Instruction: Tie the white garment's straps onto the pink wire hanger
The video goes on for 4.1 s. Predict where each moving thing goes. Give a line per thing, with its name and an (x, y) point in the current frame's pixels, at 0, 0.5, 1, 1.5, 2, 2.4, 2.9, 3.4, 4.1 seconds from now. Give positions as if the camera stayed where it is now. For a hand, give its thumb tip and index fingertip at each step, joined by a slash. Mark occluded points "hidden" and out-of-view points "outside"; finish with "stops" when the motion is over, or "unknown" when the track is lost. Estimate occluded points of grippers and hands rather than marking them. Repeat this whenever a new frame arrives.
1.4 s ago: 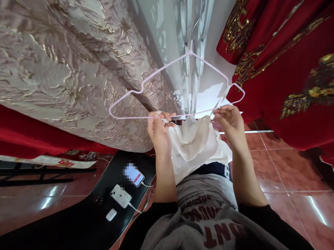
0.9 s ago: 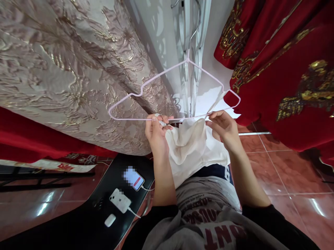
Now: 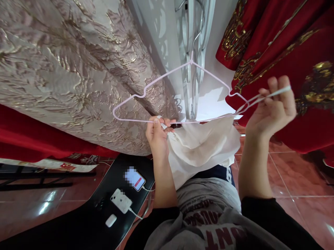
pink wire hanger: (185, 97) (193, 97) (202, 93) (203, 94) (194, 97) (190, 97) (188, 97) (196, 94) (196, 94)
white strappy garment: (201, 147) (193, 150) (184, 152) (192, 151) (199, 151) (194, 151) (192, 152) (188, 150) (179, 146)
left hand: (157, 115)/(161, 123) (162, 120)/(164, 120) (147, 111)/(144, 104) (150, 109)/(144, 110) (148, 124)/(156, 127) (145, 123)/(149, 126) (144, 122)/(151, 127) (158, 124)/(162, 123) (105, 129)/(93, 123)
right hand: (265, 100)/(276, 79) (203, 121)/(197, 109) (209, 119)/(208, 105) (212, 118)/(209, 105) (274, 108)/(285, 93) (236, 90)/(243, 97) (212, 142)/(205, 146) (197, 127)/(191, 121) (199, 129)/(193, 123)

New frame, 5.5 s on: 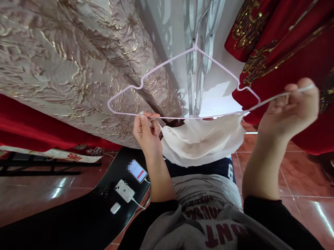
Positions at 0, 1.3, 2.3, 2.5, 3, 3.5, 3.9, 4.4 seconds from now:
pink wire hanger: (189, 89) (202, 88) (201, 89) (201, 89) (197, 86) (194, 87) (187, 88) (187, 88)
white strappy garment: (202, 142) (180, 146) (188, 144) (189, 146) (183, 144) (190, 144) (203, 136) (196, 137)
left hand: (143, 114)/(151, 118) (111, 114)/(100, 105) (139, 90)/(147, 96) (131, 92)/(136, 104) (143, 80)/(147, 69) (141, 110)/(152, 113) (131, 98)/(144, 107) (134, 101)/(143, 108)
right hand: (288, 94)/(291, 86) (216, 117)/(203, 116) (209, 122)/(200, 120) (208, 121)/(201, 119) (203, 120)/(198, 124) (206, 123)/(200, 119) (260, 82)/(260, 84) (263, 86)/(259, 82)

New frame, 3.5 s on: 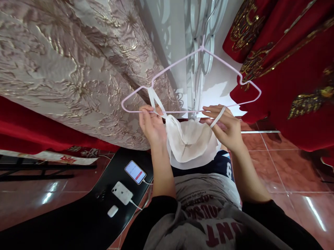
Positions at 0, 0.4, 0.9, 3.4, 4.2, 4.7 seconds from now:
pink wire hanger: (195, 86) (189, 86) (189, 87) (201, 75) stops
white strappy garment: (191, 143) (204, 135) (196, 136) (186, 132) (189, 161) (185, 143)
left hand: (142, 108)/(153, 113) (132, 96)/(144, 106) (135, 100)/(143, 107) (192, 154)/(189, 141) (172, 200)/(179, 190) (190, 155)/(187, 148)
right hand: (207, 122)/(201, 118) (259, 82)/(259, 83) (262, 85)/(257, 81) (201, 142)/(197, 145) (204, 150)/(195, 154) (194, 148)/(191, 149)

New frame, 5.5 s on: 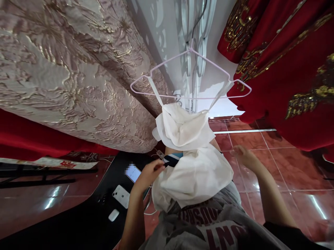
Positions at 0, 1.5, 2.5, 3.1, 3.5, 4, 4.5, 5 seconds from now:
pink wire hanger: (190, 78) (197, 89) (196, 90) (186, 92) (189, 92) (194, 92) (201, 87) (205, 88)
white strappy garment: (189, 154) (189, 154) (181, 151) (193, 152) (195, 149) (194, 156) (182, 152) (185, 150)
left hand: (165, 166)/(165, 165) (155, 124)/(152, 123) (121, 118)/(122, 109) (164, 118)/(169, 122) (164, 119)/(170, 123) (172, 120)/(178, 122) (126, 121)/(120, 119) (123, 123)/(113, 96)
right hand: (227, 150)/(232, 150) (195, 123)/(189, 117) (194, 125)/(187, 117) (226, 105)/(226, 107) (270, 82)/(267, 74) (209, 122)/(217, 98) (214, 111)/(209, 96) (219, 111)/(216, 95)

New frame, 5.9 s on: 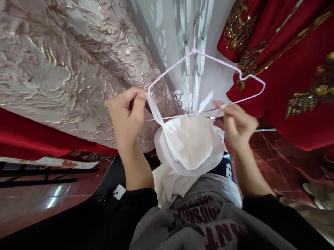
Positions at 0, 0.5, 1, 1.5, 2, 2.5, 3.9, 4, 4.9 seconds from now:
pink wire hanger: (197, 87) (191, 87) (191, 83) (193, 85) (194, 87) (182, 88) (195, 86) (203, 84) (203, 85)
white strappy garment: (187, 151) (193, 151) (187, 148) (185, 148) (184, 146) (188, 148) (187, 149) (186, 148) (178, 150)
left hand: (143, 96)/(148, 105) (144, 89)/(143, 103) (158, 98)/(149, 95) (158, 105)/(150, 106) (102, 111)/(104, 103) (143, 112)/(153, 119) (161, 119)/(163, 117) (149, 121)/(146, 117) (121, 115)/(110, 110)
right hand: (230, 111)/(221, 104) (239, 85)/(243, 88) (199, 114)/(194, 106) (196, 122)/(192, 112) (198, 122)/(194, 115) (226, 109)/(234, 95) (202, 113)/(202, 100) (209, 109)/(208, 97) (210, 111)/(210, 101)

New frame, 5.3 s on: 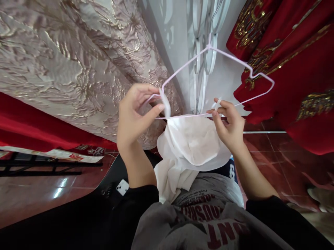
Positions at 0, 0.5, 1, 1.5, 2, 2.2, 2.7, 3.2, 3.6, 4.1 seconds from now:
pink wire hanger: (208, 85) (209, 85) (199, 85) (202, 84) (205, 85) (206, 84) (198, 87) (187, 86) (186, 87) (190, 88)
white strappy garment: (188, 149) (193, 148) (201, 144) (193, 144) (194, 144) (193, 148) (184, 143) (190, 146) (191, 145) (200, 147)
left hand: (164, 105)/(158, 93) (145, 110)/(155, 114) (130, 98)/(141, 109) (138, 101)/(147, 111) (173, 124)/(170, 125) (145, 127)/(150, 128) (132, 117)/(125, 107) (146, 107)/(153, 116) (144, 107)/(152, 116) (147, 107)/(154, 117)
right hand: (214, 113)/(215, 102) (217, 114)/(211, 106) (262, 91)/(267, 84) (225, 105)/(223, 102) (206, 115)/(202, 112) (209, 113)/(206, 115) (204, 120)/(198, 114) (227, 109)/(228, 101) (249, 91)/(257, 76) (253, 108)/(254, 90)

